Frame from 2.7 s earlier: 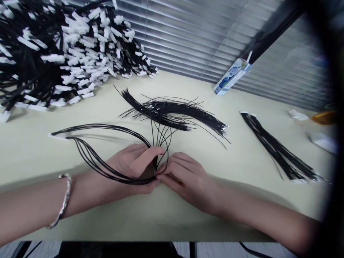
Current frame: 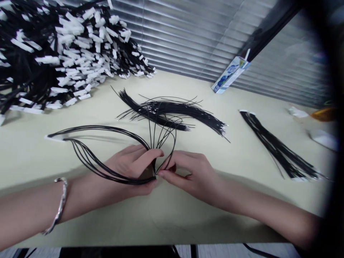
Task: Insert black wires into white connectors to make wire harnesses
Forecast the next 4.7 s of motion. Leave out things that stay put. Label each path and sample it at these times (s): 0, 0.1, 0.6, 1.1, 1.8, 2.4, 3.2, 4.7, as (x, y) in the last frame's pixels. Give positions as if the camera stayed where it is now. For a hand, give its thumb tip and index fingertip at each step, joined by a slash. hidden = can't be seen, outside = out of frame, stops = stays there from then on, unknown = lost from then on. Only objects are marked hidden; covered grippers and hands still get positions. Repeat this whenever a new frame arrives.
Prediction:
black wire harness with white connectors: (113, 129) (113, 129) (113, 129) (114, 129) (114, 134) (106, 144) (114, 132) (95, 157)
left hand: (153, 173)/(162, 157) (152, 173)/(162, 158) (150, 172)/(161, 156) (152, 170)/(162, 156) (152, 176)/(161, 163) (158, 178)/(153, 162) (160, 176)/(163, 152) (147, 183)/(153, 171)
right hand: (161, 173)/(168, 176) (160, 173)/(170, 175) (159, 172)/(170, 175) (156, 175)/(168, 179) (156, 181)/(161, 176) (162, 159)/(159, 163) (166, 157)/(158, 140) (179, 141)/(174, 139)

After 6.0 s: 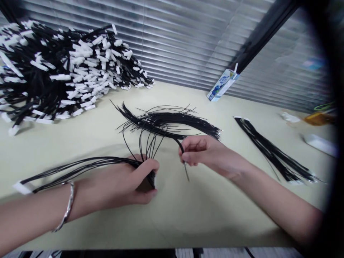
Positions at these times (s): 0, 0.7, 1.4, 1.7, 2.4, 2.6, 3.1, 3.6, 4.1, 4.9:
small bunch of black wires: (177, 141) (171, 145) (171, 145) (171, 145) (165, 147) (165, 146) (177, 137) (176, 143) (173, 140) (165, 146)
right hand: (178, 158)/(178, 156) (164, 173)/(168, 170) (161, 174)/(167, 171) (160, 173)/(166, 171) (160, 176)/(166, 178) (159, 177)/(166, 177) (174, 151)/(177, 154) (177, 161)/(176, 163) (176, 149)/(170, 155) (161, 179)/(162, 179)

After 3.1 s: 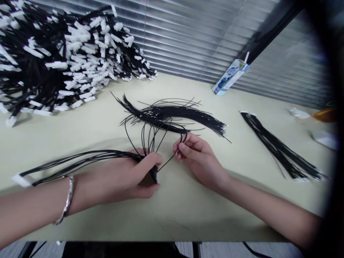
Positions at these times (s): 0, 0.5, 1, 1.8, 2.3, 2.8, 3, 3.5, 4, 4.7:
small bunch of black wires: (182, 130) (180, 137) (177, 134) (168, 141) (169, 141) (167, 140) (166, 139) (170, 139) stops
right hand: (178, 146)/(181, 149) (181, 156)/(180, 158) (180, 143)/(174, 149) (164, 174)/(165, 174) (165, 169)/(166, 172) (166, 173)/(162, 174) (166, 172)/(161, 172) (163, 168)/(167, 165) (163, 169)/(167, 168) (161, 172)/(168, 170)

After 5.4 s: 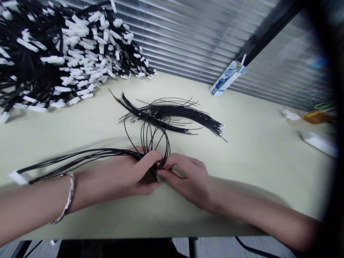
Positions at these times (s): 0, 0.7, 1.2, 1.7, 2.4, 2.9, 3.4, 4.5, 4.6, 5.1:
small bunch of black wires: (167, 139) (179, 133) (175, 137) (174, 138) (172, 138) stops
left hand: (153, 178)/(155, 163) (151, 172)/(152, 156) (152, 171)/(153, 156) (153, 175)/(153, 160) (152, 173)/(155, 160) (154, 173)/(154, 161) stops
right hand: (160, 170)/(164, 170) (171, 152)/(175, 151) (161, 167)/(163, 167) (160, 166)/(162, 169) (159, 168)/(164, 173) (160, 165)/(161, 171) (164, 165)/(163, 167) (164, 165)/(171, 170) (165, 165)/(171, 171) (164, 166)/(171, 173)

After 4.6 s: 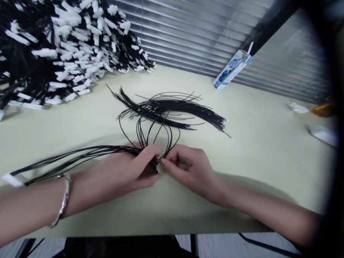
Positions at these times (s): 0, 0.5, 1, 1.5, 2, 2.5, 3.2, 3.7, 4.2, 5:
right hand: (165, 163)/(172, 168) (164, 164)/(172, 171) (162, 164)/(166, 167) (165, 161)/(172, 167) (163, 161)/(169, 166) (161, 165)/(166, 169) (161, 161)/(165, 165) (162, 166)/(165, 171) (165, 163)/(167, 166) (207, 123)/(195, 121)

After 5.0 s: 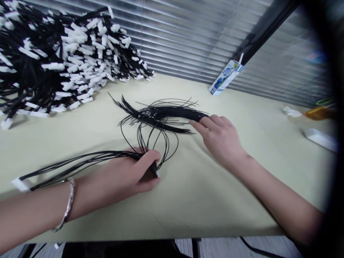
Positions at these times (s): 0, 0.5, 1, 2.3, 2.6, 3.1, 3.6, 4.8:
single black wire: (182, 124) (175, 137) (195, 133) (200, 179) (200, 179) (205, 189) (207, 192) hidden
left hand: (154, 177)/(153, 163) (154, 177)/(153, 164) (155, 178)/(156, 163) (155, 179)/(153, 166) (155, 178)/(153, 166) (154, 178)/(152, 167) (155, 178)/(153, 167) (154, 177)/(161, 160)
right hand: (204, 128)/(192, 127) (169, 165)/(174, 162) (178, 158)/(183, 155) (165, 168)/(161, 171) (165, 168)/(161, 167) (165, 172)/(161, 170) (164, 172)/(162, 174) (203, 124)/(196, 123)

